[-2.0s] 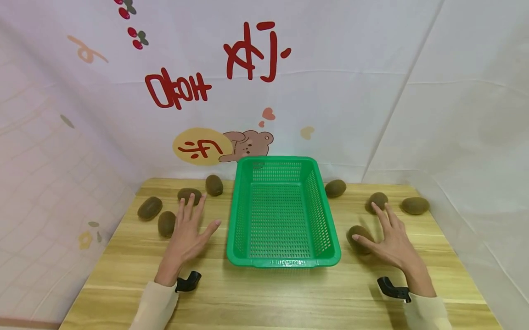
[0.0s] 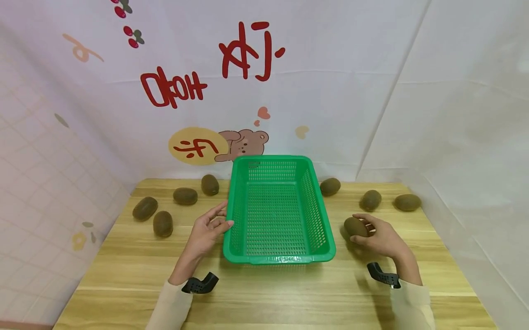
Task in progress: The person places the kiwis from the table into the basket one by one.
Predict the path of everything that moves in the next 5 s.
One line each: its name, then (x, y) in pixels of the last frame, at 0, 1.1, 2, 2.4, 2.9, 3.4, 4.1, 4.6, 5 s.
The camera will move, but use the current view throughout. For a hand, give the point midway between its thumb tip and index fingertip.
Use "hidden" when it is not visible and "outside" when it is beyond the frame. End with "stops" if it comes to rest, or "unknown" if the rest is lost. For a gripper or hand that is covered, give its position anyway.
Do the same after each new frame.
brown kiwi: (356, 230) (353, 212) (327, 214) (317, 218) (253, 232) stops
right hand: (353, 228) (351, 210) (325, 213) (314, 217) (312, 219) (313, 218) (327, 207) (346, 198) (357, 194)

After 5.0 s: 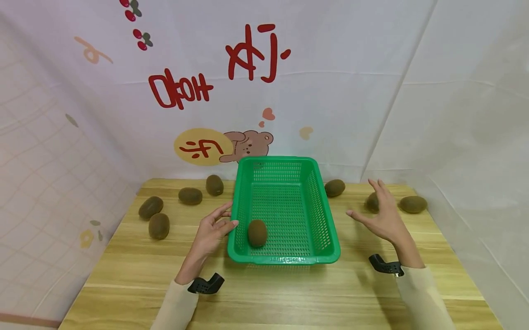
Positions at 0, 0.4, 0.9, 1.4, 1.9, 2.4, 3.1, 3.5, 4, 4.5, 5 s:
brown kiwi: (374, 202) (374, 202) (374, 202) (376, 201) (376, 201) (375, 200) (368, 196) (359, 194) (349, 192) (335, 190) (321, 195)
right hand: (362, 195) (372, 192) (376, 191) (380, 194) (380, 197) (379, 196) (371, 193) (363, 190) (351, 190) (338, 189) (323, 195)

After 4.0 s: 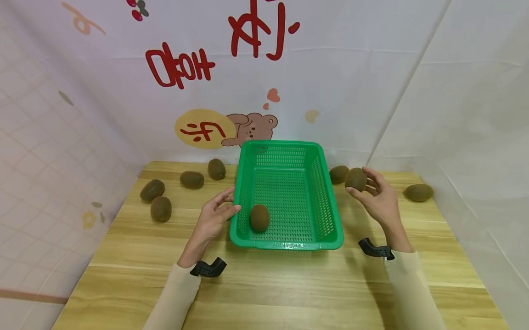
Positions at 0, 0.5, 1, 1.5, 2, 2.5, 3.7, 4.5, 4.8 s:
brown kiwi: (356, 181) (342, 179) (328, 183) (321, 187) (258, 180) stops
right hand: (358, 178) (344, 177) (329, 183) (320, 188) (318, 190) (320, 187) (346, 179) (371, 178) (382, 178)

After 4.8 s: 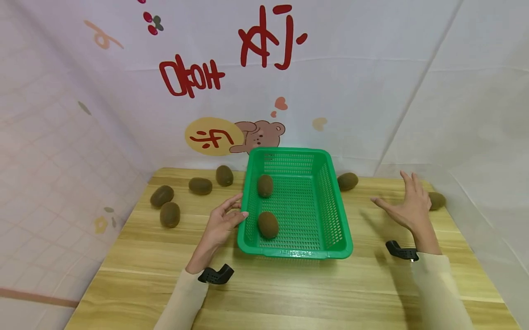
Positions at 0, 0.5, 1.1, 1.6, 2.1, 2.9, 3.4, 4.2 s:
brown kiwi: (433, 201) (433, 201) (433, 201) (428, 201) (431, 201) (426, 199) (416, 195) (400, 191)
right hand: (391, 185) (408, 184) (421, 189) (428, 196) (434, 197) (429, 194) (418, 191) (401, 187)

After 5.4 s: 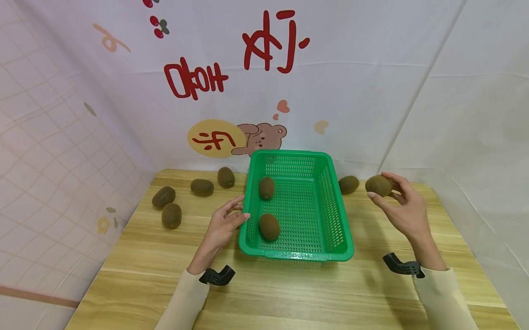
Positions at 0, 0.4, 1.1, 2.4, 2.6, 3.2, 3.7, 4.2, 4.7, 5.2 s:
brown kiwi: (379, 186) (369, 185) (343, 191) (290, 224) stops
right hand: (379, 185) (368, 185) (342, 193) (329, 195) (332, 192) (342, 188) (353, 183) (360, 182) (360, 181) (355, 181)

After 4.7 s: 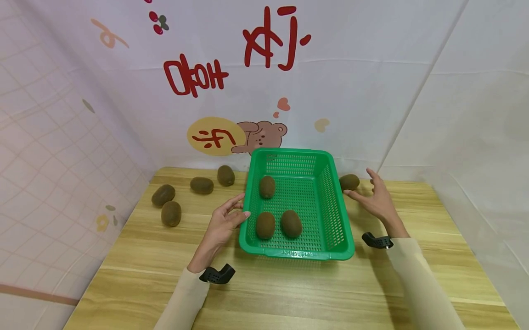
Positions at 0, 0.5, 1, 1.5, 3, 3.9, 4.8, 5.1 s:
brown kiwi: (350, 183) (350, 183) (350, 183) (350, 183) (352, 184) (348, 175) (321, 178) (313, 178)
right hand: (361, 180) (356, 180) (353, 179) (353, 180) (357, 182) (352, 175) (324, 177) (316, 178)

